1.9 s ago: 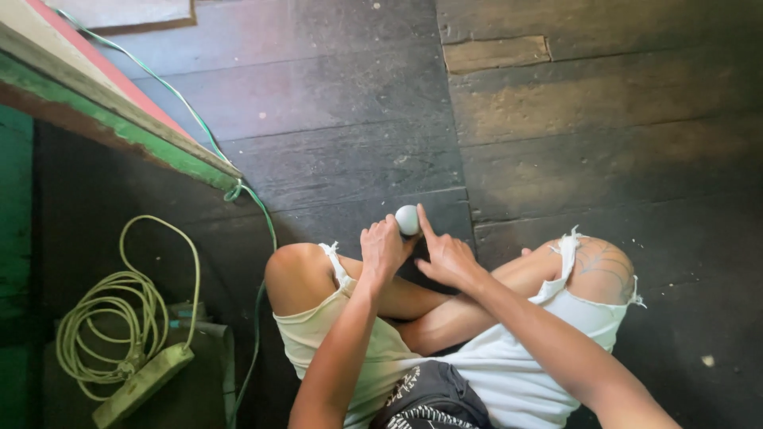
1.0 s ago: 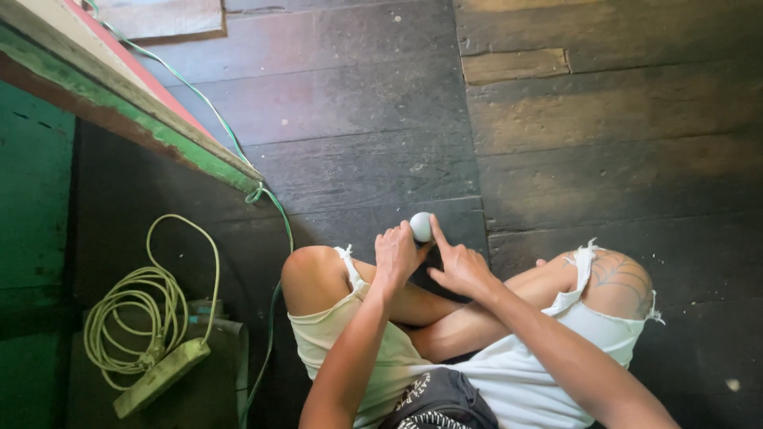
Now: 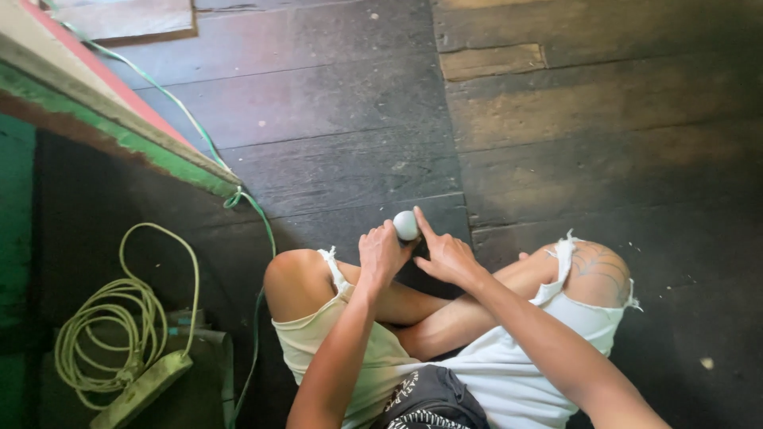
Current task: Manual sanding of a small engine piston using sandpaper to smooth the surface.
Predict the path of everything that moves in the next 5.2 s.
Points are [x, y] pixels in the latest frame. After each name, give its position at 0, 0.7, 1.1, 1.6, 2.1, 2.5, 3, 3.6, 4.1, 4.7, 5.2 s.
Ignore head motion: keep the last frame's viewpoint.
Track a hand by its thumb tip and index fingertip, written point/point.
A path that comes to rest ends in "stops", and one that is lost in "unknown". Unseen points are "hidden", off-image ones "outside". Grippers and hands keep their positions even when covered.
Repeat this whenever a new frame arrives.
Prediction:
right hand: [417, 262]/[417, 210] [418, 265]/[419, 213] [421, 271]/[420, 217] [419, 263]/[417, 212] [420, 270]/[417, 219] [426, 273]/[417, 222] [426, 258]/[418, 209] [424, 259]/[419, 210] [424, 269]/[421, 215] [422, 270]/[422, 215] [420, 279]/[422, 222]

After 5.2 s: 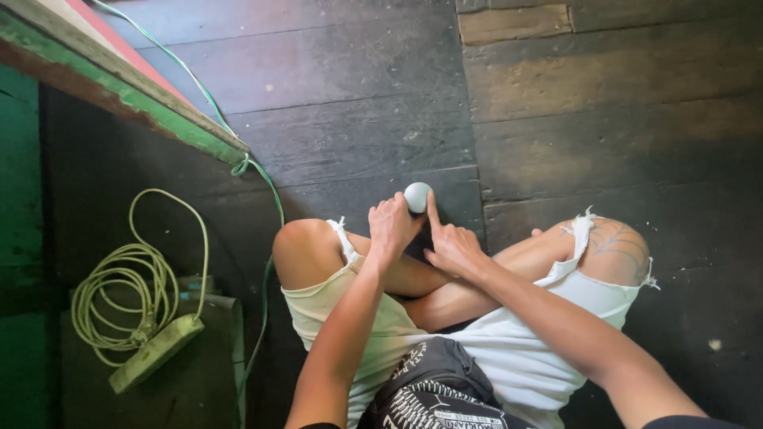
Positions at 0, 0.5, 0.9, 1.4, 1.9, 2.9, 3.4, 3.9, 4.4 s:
right hand: [428, 253]/[433, 194] [427, 255]/[433, 196] [425, 244]/[435, 185] [425, 248]/[432, 187] [431, 238]/[427, 179] [437, 255]/[430, 192] stops

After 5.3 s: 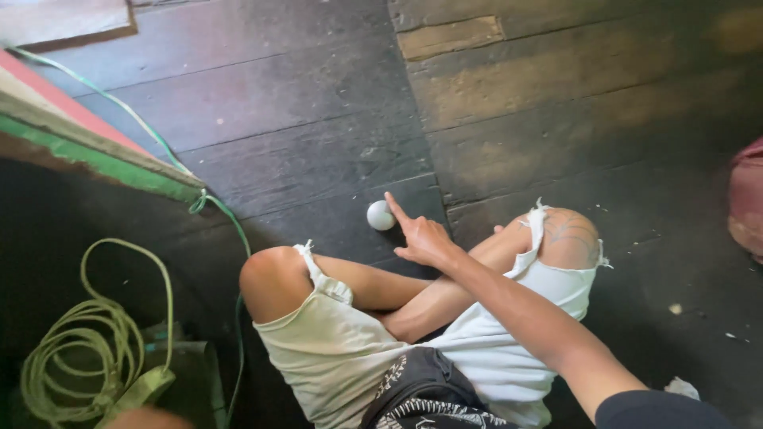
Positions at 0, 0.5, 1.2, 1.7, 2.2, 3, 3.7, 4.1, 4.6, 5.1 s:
right hand: [398, 252]/[389, 196] [399, 254]/[391, 199] [395, 262]/[383, 212] [397, 250]/[382, 217] [397, 254]/[381, 206] [396, 251]/[385, 200] [397, 252]/[386, 202] [395, 247]/[387, 197] [394, 249]/[383, 200] [394, 258]/[383, 206]

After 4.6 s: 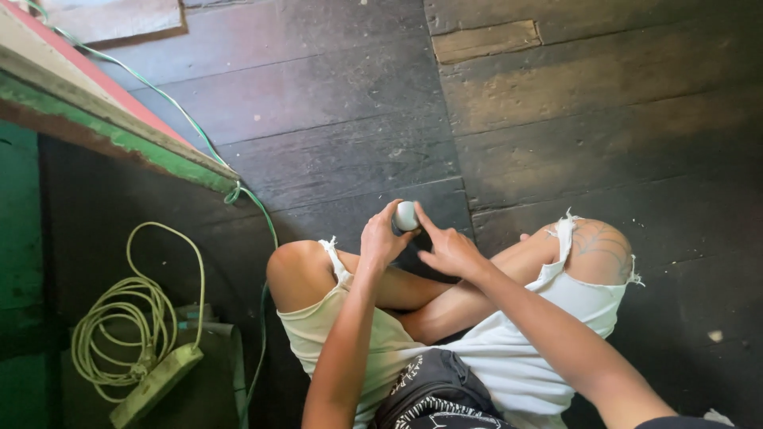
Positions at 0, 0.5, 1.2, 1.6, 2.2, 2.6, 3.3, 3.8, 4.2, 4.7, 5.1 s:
left hand: [413, 238]/[401, 202] [414, 236]/[401, 202] [411, 234]/[400, 201] [412, 234]/[401, 200] [413, 237]/[402, 202] [413, 236]/[400, 202] [406, 222]/[389, 199] [412, 221]/[392, 204] [409, 222]/[400, 202] [414, 234]/[403, 202] [416, 232]/[403, 201]

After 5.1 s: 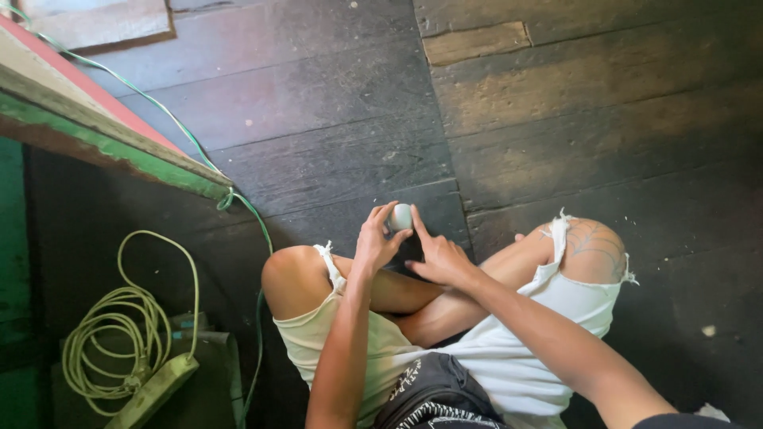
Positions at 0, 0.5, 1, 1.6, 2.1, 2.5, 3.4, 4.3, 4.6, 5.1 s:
small grey metal piston: [399, 218] [402, 219] [401, 218] [402, 217] [401, 218] [404, 218] [395, 177] [397, 175] [401, 180] [399, 205]
left hand: [410, 234]/[397, 204] [411, 235]/[398, 205] [410, 235]/[397, 205] [412, 236]/[400, 204] [413, 236]/[399, 203] [408, 237]/[401, 201] [402, 199]/[393, 158] [404, 196]/[396, 158] [407, 203]/[395, 165] [409, 225]/[392, 191]
right hand: [407, 266]/[412, 209] [408, 257]/[412, 203] [413, 259]/[413, 206] [414, 261]/[413, 208] [414, 265]/[412, 212] [418, 259]/[415, 206] [407, 213]/[405, 161] [408, 216]/[409, 161] [410, 232]/[412, 175] [411, 251]/[413, 196]

